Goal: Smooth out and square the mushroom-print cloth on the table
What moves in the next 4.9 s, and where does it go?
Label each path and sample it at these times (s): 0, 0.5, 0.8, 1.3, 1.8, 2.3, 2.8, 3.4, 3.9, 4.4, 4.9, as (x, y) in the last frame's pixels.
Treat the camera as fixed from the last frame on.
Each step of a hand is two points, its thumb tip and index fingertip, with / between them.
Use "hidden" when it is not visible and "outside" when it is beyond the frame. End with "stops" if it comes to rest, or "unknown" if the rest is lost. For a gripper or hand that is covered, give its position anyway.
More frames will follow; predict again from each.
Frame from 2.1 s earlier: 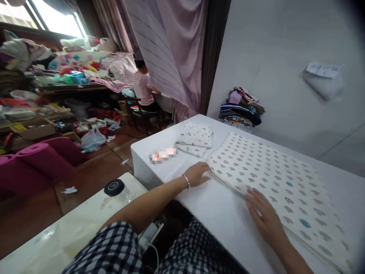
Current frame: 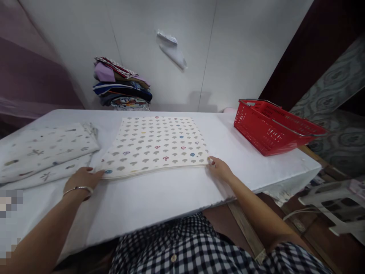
mushroom-print cloth: (157, 139) (157, 141) (159, 141) (158, 143) (160, 143) (163, 145) (162, 145) (160, 144) (166, 146) stops
left hand: (102, 168)/(92, 171) (107, 168)/(92, 169) (106, 172)/(96, 168) (103, 177)/(91, 174) (126, 166)/(118, 157) (126, 162)/(119, 156) (125, 157)/(118, 152) (129, 147)/(121, 142) (137, 130)/(129, 127) (124, 123)/(120, 124) (125, 123)/(119, 122)
right hand: (209, 166)/(209, 158) (208, 163)/(208, 156) (214, 163)/(212, 155) (215, 167)/(213, 160) (195, 155)/(198, 147) (196, 154)/(197, 148) (194, 149)/(197, 143) (190, 138)/(193, 133) (186, 133)/(188, 128) stops

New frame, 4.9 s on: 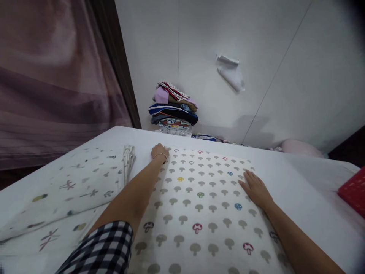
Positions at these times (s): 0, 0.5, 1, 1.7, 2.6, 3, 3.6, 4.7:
mushroom-print cloth: (205, 195) (206, 195) (205, 195) (203, 193) (203, 195) (204, 193) (207, 199) (216, 228)
right hand: (241, 183)/(243, 173) (241, 183)/(243, 173) (241, 183)/(243, 173) (233, 168)/(236, 161) (197, 158)/(200, 152) (232, 170)/(235, 163) (265, 237)/(261, 214) outside

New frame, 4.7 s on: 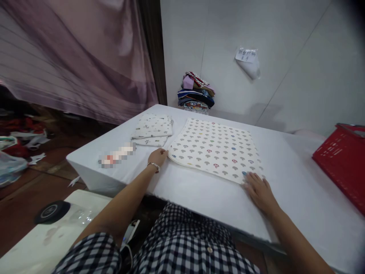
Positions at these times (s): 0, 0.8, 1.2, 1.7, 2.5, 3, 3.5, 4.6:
mushroom-print cloth: (217, 145) (217, 147) (214, 144) (213, 145) (214, 145) (213, 143) (213, 143) (209, 144)
right hand: (246, 186)/(245, 176) (253, 193)/(251, 183) (262, 197)/(252, 184) (265, 195)/(252, 183) (263, 194)/(256, 184) (262, 192)/(261, 186) (267, 191)/(266, 182) (256, 165)/(260, 170)

